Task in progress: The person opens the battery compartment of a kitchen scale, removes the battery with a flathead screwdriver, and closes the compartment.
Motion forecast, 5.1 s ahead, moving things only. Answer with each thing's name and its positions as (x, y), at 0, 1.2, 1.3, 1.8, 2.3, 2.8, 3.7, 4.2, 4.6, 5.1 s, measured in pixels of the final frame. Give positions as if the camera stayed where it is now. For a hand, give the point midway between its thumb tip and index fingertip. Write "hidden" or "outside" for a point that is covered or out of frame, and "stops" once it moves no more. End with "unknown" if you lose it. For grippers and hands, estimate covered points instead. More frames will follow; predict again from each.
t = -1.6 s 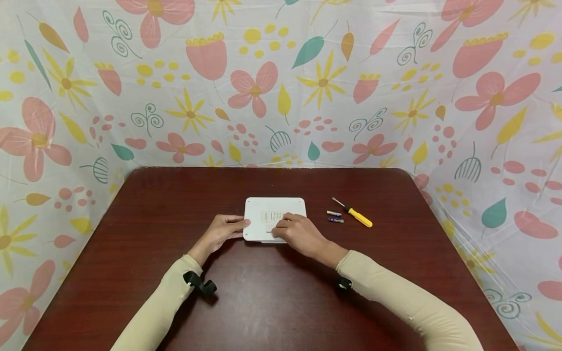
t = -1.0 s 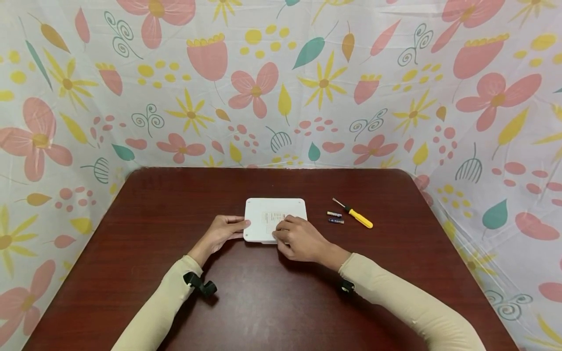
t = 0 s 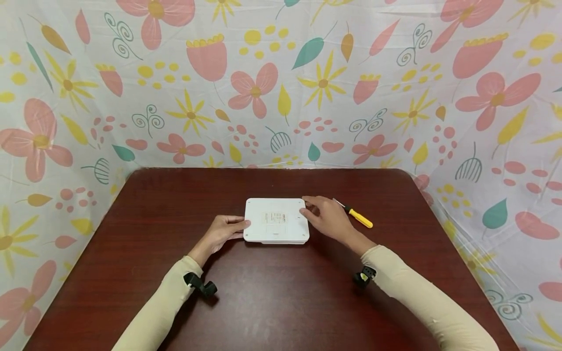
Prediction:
white digital kitchen scale: (276, 220) (276, 220) (276, 220) (276, 221) (276, 221) (277, 217) (276, 209) (275, 209) (275, 212) (275, 219)
right hand: (310, 205) (313, 220) (313, 220) (313, 220) (314, 220) (315, 218) (315, 212) (316, 216) (316, 220) (320, 223)

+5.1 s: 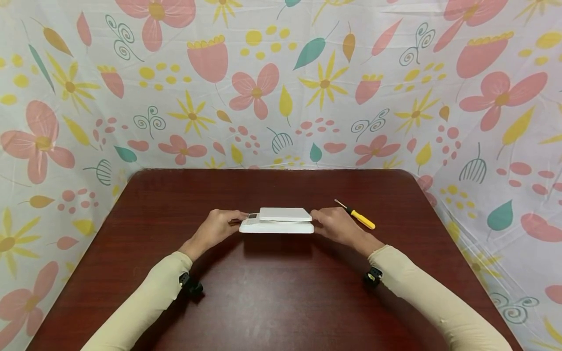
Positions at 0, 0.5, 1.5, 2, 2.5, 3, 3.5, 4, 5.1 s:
white digital kitchen scale: (277, 220) (276, 226) (276, 231) (277, 233) stops
right hand: (321, 224) (316, 225) (319, 227) (321, 229) (321, 231) (320, 232) (325, 232) (323, 242) (314, 256)

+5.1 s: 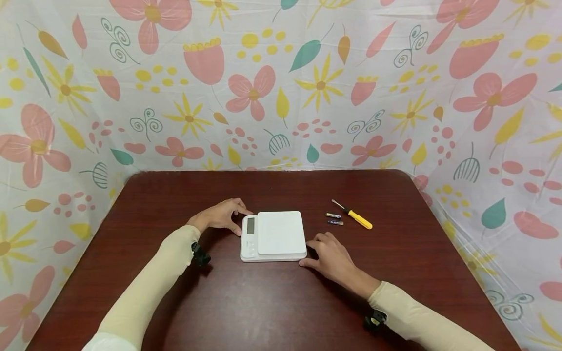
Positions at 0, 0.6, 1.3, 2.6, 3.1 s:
left hand: (257, 225) (257, 227) (252, 240) (258, 262) (257, 264)
right hand: (312, 256) (315, 251) (314, 235) (301, 215) (297, 211)

